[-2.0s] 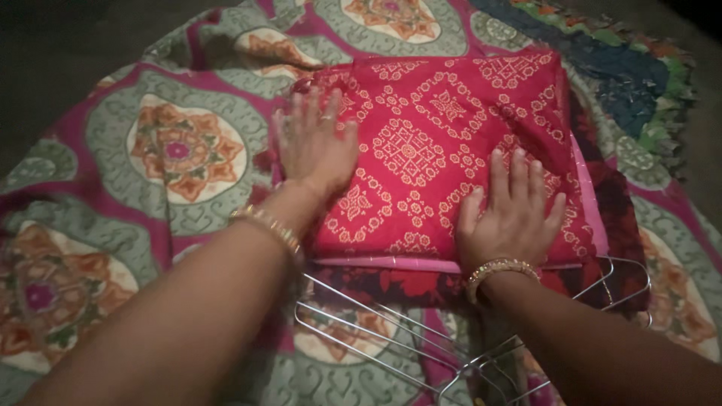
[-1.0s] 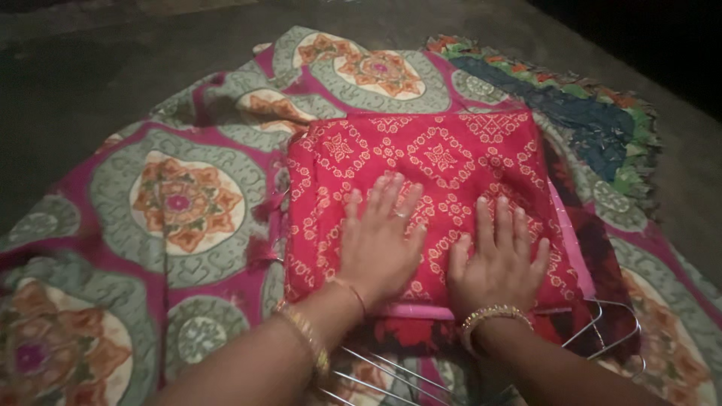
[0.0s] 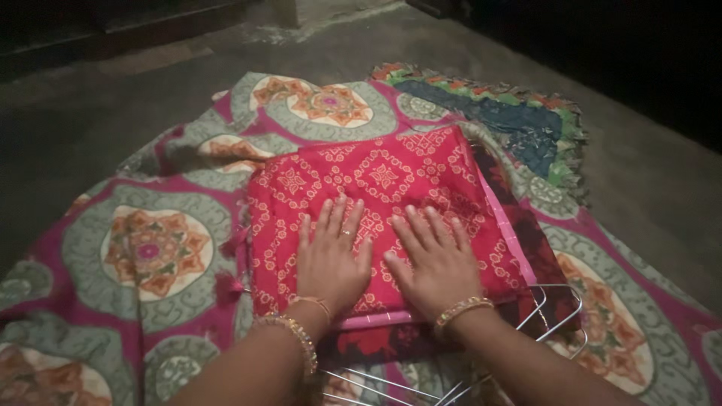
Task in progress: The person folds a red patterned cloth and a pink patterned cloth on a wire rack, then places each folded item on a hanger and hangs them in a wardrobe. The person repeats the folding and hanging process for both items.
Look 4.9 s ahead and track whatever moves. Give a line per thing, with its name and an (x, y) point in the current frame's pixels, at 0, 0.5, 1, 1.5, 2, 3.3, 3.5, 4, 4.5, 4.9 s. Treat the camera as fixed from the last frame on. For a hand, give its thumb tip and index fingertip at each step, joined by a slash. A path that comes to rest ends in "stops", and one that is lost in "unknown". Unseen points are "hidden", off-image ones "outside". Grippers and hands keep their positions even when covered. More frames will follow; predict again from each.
red cloth with gold pattern: (378, 220) (378, 220) (378, 220) (378, 220) (378, 220) (378, 220) (378, 220) (373, 225) (390, 213) (407, 201)
metal hanger with yellow tip: hidden hidden hidden hidden hidden (441, 391) (447, 402) (440, 341) (467, 158) outside
left hand: (368, 241)/(355, 200) (373, 241)/(359, 203) (372, 234)/(358, 197) (372, 228)/(357, 191) (374, 233)/(359, 195) (367, 328)/(372, 276) (382, 390)/(394, 325) (352, 336)/(341, 362) (304, 161)/(295, 181) outside
right hand: (388, 257)/(398, 216) (451, 210)/(456, 181) (383, 175)/(380, 152) (443, 130)/(446, 125) (411, 228)/(418, 188) (513, 378)/(483, 363) (507, 399)/(490, 385) (472, 345)/(480, 339) (524, 149)/(514, 159) outside

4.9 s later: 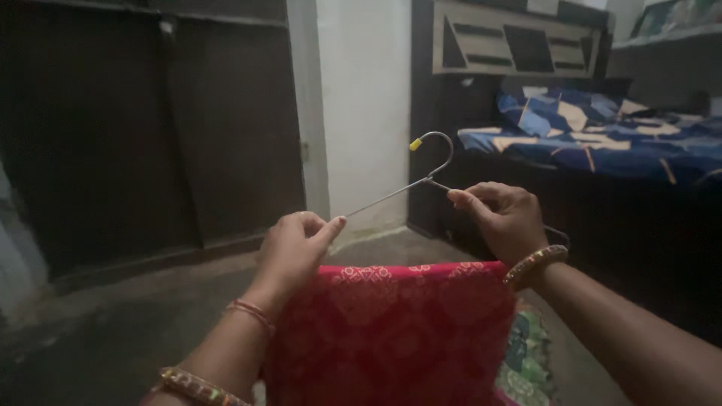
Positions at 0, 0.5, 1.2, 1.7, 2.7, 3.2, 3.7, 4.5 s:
red cloth with gold pattern: (389, 333) (389, 319) (368, 319) (418, 315) (437, 319) (467, 344) (467, 328) (475, 352)
metal hanger with yellow tip: (423, 209) (426, 191) (407, 192) (424, 173) (446, 180) (482, 208) (492, 209) (483, 218)
left hand: (341, 221)/(328, 240) (340, 186)/(325, 201) (329, 189)/(314, 206) (333, 178)/(322, 195) (364, 197)/(352, 218) (429, 257)/(442, 250) (452, 336)/(448, 324) (464, 389)/(462, 382)
right hand: (459, 195)/(457, 195) (500, 201)/(513, 208) (461, 254)/(464, 263) (522, 204)/(523, 215) (369, 255)/(363, 222) (482, 180)/(479, 168) (488, 176)/(479, 176) (479, 183)/(471, 181)

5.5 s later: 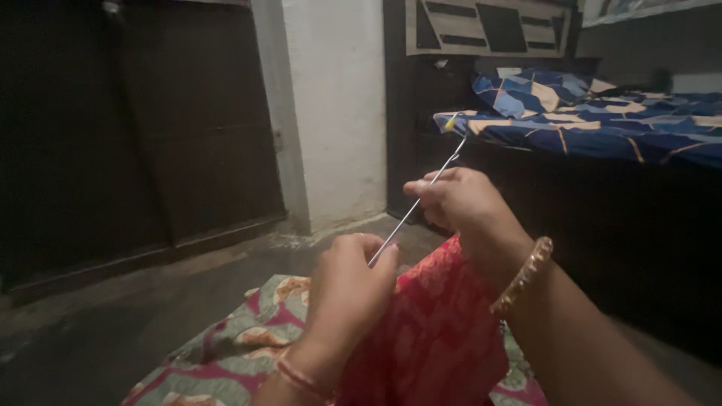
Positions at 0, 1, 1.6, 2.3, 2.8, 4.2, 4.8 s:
red cloth with gold pattern: (429, 333) (427, 124) hidden hidden hidden hidden hidden
metal hanger with yellow tip: (440, 197) outside hidden hidden hidden hidden hidden
left hand: (398, 246)/(393, 262) (368, 31)/(369, 63) unknown
right hand: (414, 184)/(410, 186) outside/(420, 10) unknown

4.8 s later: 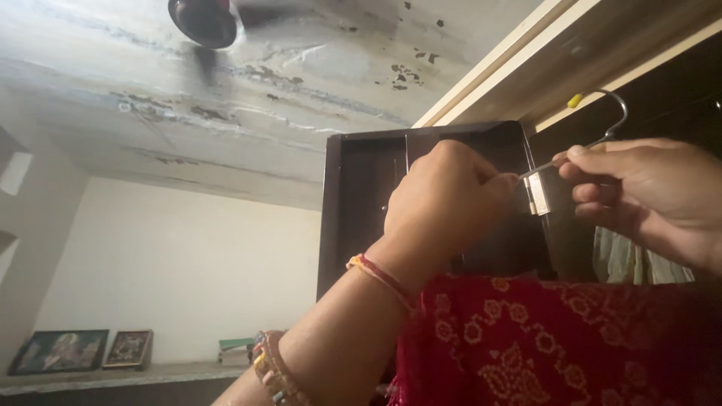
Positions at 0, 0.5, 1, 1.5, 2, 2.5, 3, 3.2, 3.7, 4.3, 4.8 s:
red cloth with gold pattern: (558, 344) (608, 390) outside outside outside outside outside outside outside outside outside
metal hanger with yellow tip: (592, 186) (685, 217) outside outside outside outside outside outside outside outside outside
left hand: (510, 184)/(498, 198) (552, 207)/(522, 229) (567, 163)/(590, 181) (665, 55)/(663, 72) outside outside outside outside outside outside outside
right hand: (571, 154)/(557, 168) (653, 173)/(647, 190) outside outside outside outside outside outside outside outside outside

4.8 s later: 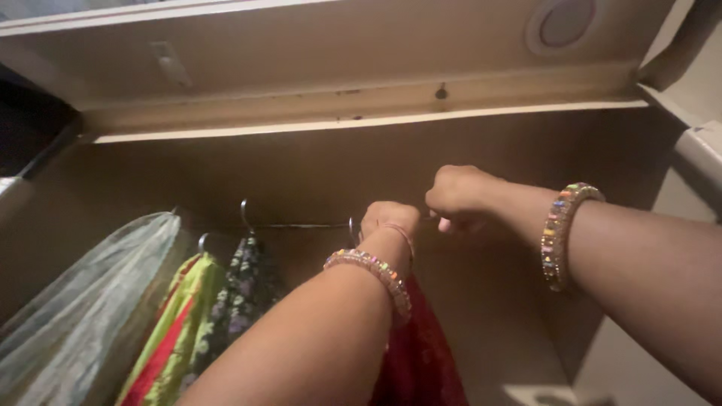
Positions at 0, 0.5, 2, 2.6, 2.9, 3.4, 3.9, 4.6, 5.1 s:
red cloth with gold pattern: (417, 355) (409, 381) outside hidden hidden hidden hidden hidden hidden
metal hanger with yellow tip: (420, 226) (413, 251) (456, 324) hidden hidden hidden hidden hidden hidden
left hand: (409, 231)/(402, 232) (385, 274)/(384, 265) (383, 260)/(364, 256) (301, 248)/(298, 248) (319, 250)/(307, 244) (305, 246)/(274, 221) (256, 229)/(227, 203) (265, 228)/(232, 201) (272, 162)/(237, 139)
right hand: (441, 203)/(439, 215) (441, 229)/(437, 243) (397, 278)/(390, 275) (332, 275)/(328, 274) (327, 262)/(322, 282) (274, 256)/(272, 260) (234, 235)/(223, 236) (186, 237)/(182, 217) (234, 192)/(204, 181)

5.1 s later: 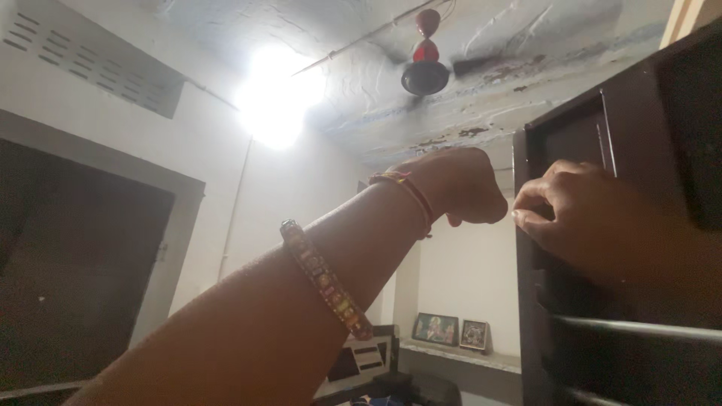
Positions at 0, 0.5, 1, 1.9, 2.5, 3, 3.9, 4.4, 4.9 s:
left hand: (485, 208)/(469, 217) (400, 208)/(391, 211) (328, 282)/(319, 282) (265, 320)/(254, 314) (234, 330)/(236, 325) (241, 340)/(230, 339) outside outside outside
right hand: (519, 219)/(524, 216) (430, 220)/(441, 214) (345, 275)/(361, 273) (287, 304)/(295, 299) (254, 312)/(263, 315) (250, 333)/(256, 338) outside outside outside

